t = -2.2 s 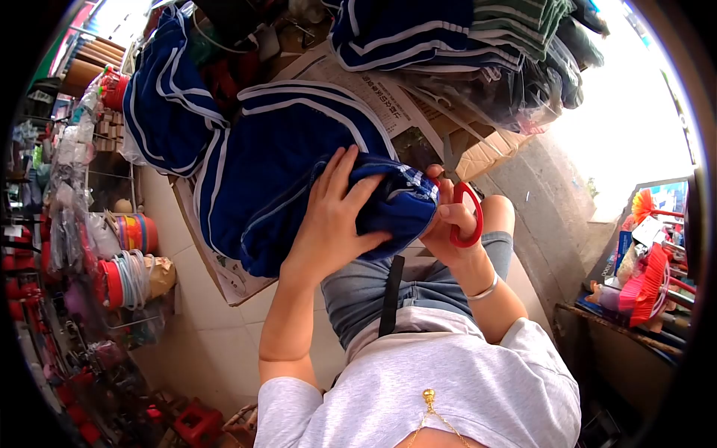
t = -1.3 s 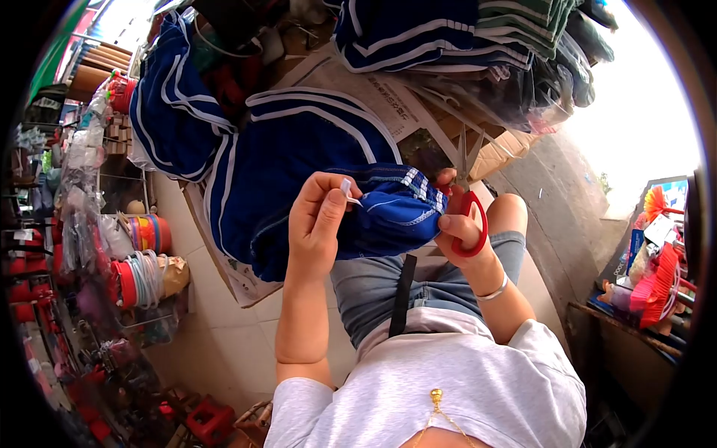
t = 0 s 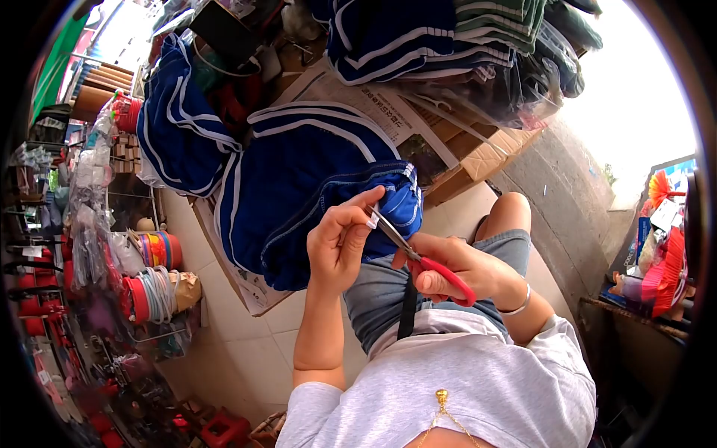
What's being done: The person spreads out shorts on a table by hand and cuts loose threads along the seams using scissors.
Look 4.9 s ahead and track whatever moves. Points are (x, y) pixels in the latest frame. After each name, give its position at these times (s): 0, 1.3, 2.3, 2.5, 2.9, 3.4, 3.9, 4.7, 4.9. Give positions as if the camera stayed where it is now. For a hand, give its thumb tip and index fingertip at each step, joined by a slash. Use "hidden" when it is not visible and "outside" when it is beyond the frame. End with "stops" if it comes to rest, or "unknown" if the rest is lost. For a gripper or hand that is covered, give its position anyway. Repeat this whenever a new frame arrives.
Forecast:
red-handled scissors: (419, 259) (527, 250) (346, 299) (354, 303) (422, 240) (394, 215) (452, 223) (454, 254) (480, 244)
blue shorts with white stripes: (314, 190) (299, 202) (292, 202) (286, 204) (291, 208) (296, 206) (304, 203) (279, 196) (162, 139)
left hand: (367, 225)/(365, 222) (502, 268)/(520, 241) (228, 280)/(206, 241) (248, 276)/(196, 231) (257, 264)/(204, 228) (239, 269)/(212, 237) (228, 293)/(208, 285) (251, 230)/(233, 219) (82, 128)/(80, 115)
right hand: (419, 281)/(400, 268) (543, 289)/(504, 246) (342, 305)/(322, 281) (350, 313)/(329, 287) (395, 255)/(403, 233) (387, 221)/(385, 197) (426, 217)/(446, 209) (422, 268)/(426, 231) (452, 253)/(461, 225)

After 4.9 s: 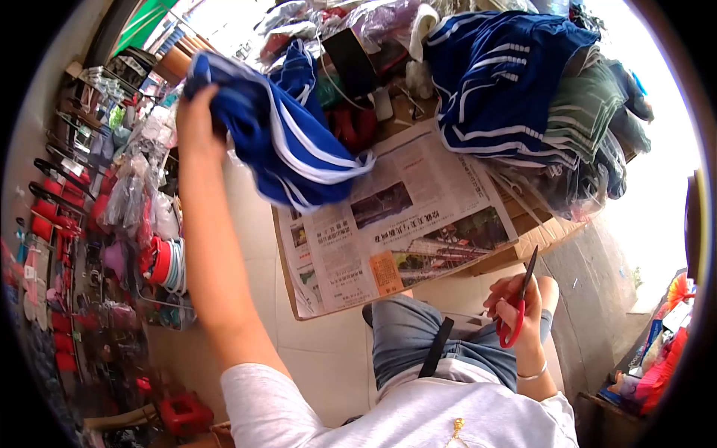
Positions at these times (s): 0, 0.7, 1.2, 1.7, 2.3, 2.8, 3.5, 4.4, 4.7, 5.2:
red-handled scissors: (521, 302) (531, 305) (535, 308) (529, 310) (420, 348) (454, 269) (497, 282) (428, 184) (432, 160) (435, 161)
blue shorts with white stripes: (278, 132) (293, 109) (293, 109) (293, 109) (293, 109) (293, 109) (293, 109) (293, 109) (293, 109) (291, 101)
blue shorts with white stripes: (502, 76) (502, 76) (508, 67) (381, 24) (273, 328) (296, 234) (390, 224) (389, 244) (381, 231) (383, 237)
left hand: (215, 84)/(211, 71) (520, 98)/(514, 58) (498, 37)/(488, 37) unknown
right hand: (498, 305)/(510, 285) (511, 304)/(523, 287) (515, 307)/(527, 292) (510, 311)/(520, 297) (404, 391)/(410, 346) (431, 269)/(442, 251) (488, 268)/(491, 266) (405, 191)/(402, 175) (409, 158)/(409, 144) (413, 157)/(415, 143)

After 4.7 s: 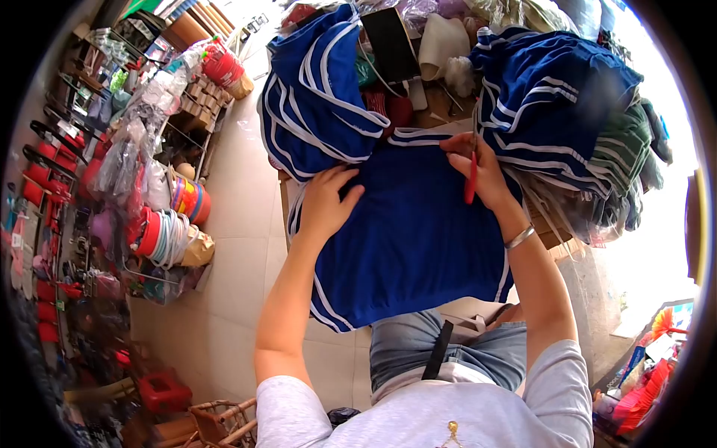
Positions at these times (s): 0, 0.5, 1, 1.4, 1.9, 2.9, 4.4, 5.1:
red-handled scissors: (472, 164) (474, 164) (436, 147) (401, 135) (406, 143) (406, 143) (408, 142) (412, 138)
left hand: (360, 188)/(350, 163) (350, 120)/(340, 112) (360, 124)/(354, 121) (352, 129)/(345, 120) (374, 142)/(370, 131) (366, 142)/(364, 138) (365, 136)/(360, 135) (346, 132)/(348, 137)
right hand: (449, 157)/(448, 142) (452, 156)/(454, 142) (407, 148)/(415, 125) (373, 136)/(383, 122) (383, 145)/(389, 126) (384, 148)/(387, 127) (386, 143)/(388, 127) (389, 128)/(392, 115)

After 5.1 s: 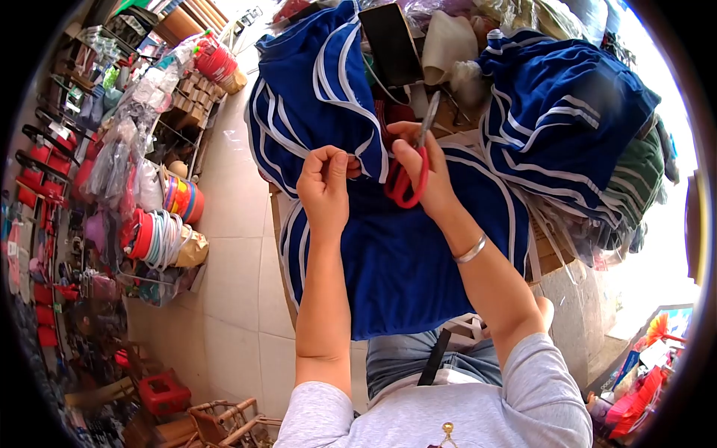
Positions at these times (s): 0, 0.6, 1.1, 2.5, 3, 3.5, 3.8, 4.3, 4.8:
red-handled scissors: (416, 157) (385, 207) (385, 194) (407, 174) (387, 219) (369, 225) (370, 224) (397, 202) (436, 158)
blue shorts with white stripes: (318, 90) (313, 87) (314, 86) (353, 78) (351, 70) (337, 77) (335, 72) (330, 72) (339, 78)
left hand: (341, 151)/(343, 154) (330, 150)/(335, 149) (335, 151)/(338, 148) (599, 343)/(597, 335) (565, 282)/(555, 281) (326, 117)/(324, 102) (358, 107)/(333, 83) (358, 114)/(344, 100) (373, 143)/(360, 137)
right hand: (391, 146)/(394, 130) (380, 211)/(369, 218) (380, 194)/(370, 208) (386, 170)/(392, 158) (369, 219)/(366, 176) (365, 242)/(358, 214) (366, 239)/(363, 216) (389, 209)/(386, 193) (407, 163)/(414, 144)

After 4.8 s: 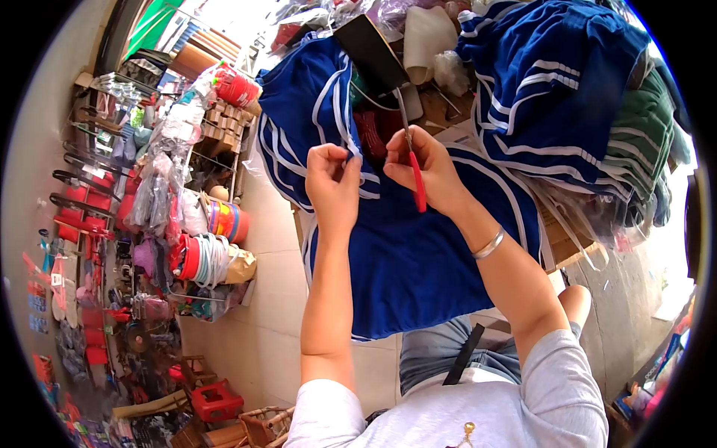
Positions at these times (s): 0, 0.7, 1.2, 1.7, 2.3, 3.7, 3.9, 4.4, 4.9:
red-handled scissors: (413, 160) (408, 160) (407, 159) (417, 153) (422, 153) (416, 156) (418, 156) (409, 169) (377, 211)
blue shorts with white stripes: (311, 106) (328, 108) (330, 109) (331, 111) (330, 112) (327, 113) (326, 113) (325, 114) (312, 117)
left hand: (356, 157)/(341, 154) (386, 186)/(349, 146) (386, 189)/(352, 149) (383, 189)/(345, 150) (374, 185)/(341, 154) (360, 183)/(340, 160) (353, 185)/(359, 178) (376, 174)/(376, 166) (317, 177)/(317, 175)
right hand: (385, 171)/(390, 151) (388, 164)/(392, 143) (396, 165)/(400, 146) (400, 156)/(406, 140) (402, 155)/(409, 138) (396, 165)/(400, 145) (399, 168)/(401, 148) (392, 181)/(389, 160) (362, 223)/(363, 224)

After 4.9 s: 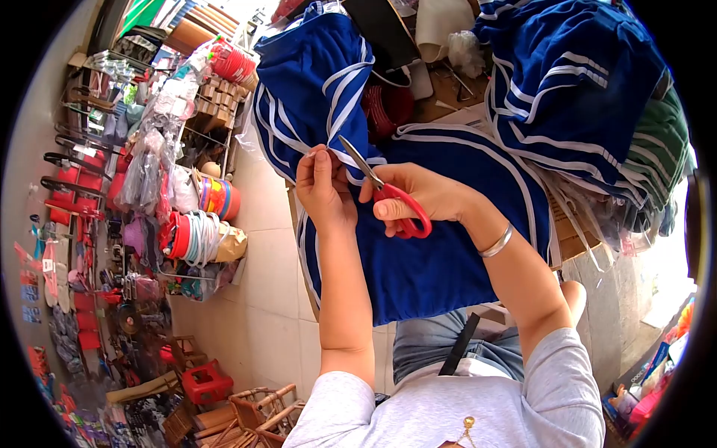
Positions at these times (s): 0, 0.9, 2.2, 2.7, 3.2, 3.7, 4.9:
red-handled scissors: (385, 193) (385, 184) (390, 186) (388, 193) (436, 138) (434, 130) (463, 178)
blue shorts with white stripes: (316, 87) (316, 83) (386, 88) (376, 87) (363, 75) (310, 85) (274, 132)
left hand: (318, 152)/(317, 151) (341, 154)/(340, 153) (625, 344)/(640, 339) (609, 302)/(629, 287) (385, 118)/(351, 67) (242, 71)/(247, 62) (332, 312)/(326, 296)
right hand: (370, 207)/(368, 206) (370, 185)/(374, 201) (372, 196)/(374, 187) (367, 197)/(370, 178) (420, 116)/(416, 125) (419, 115)/(415, 124) (483, 146)/(432, 169)

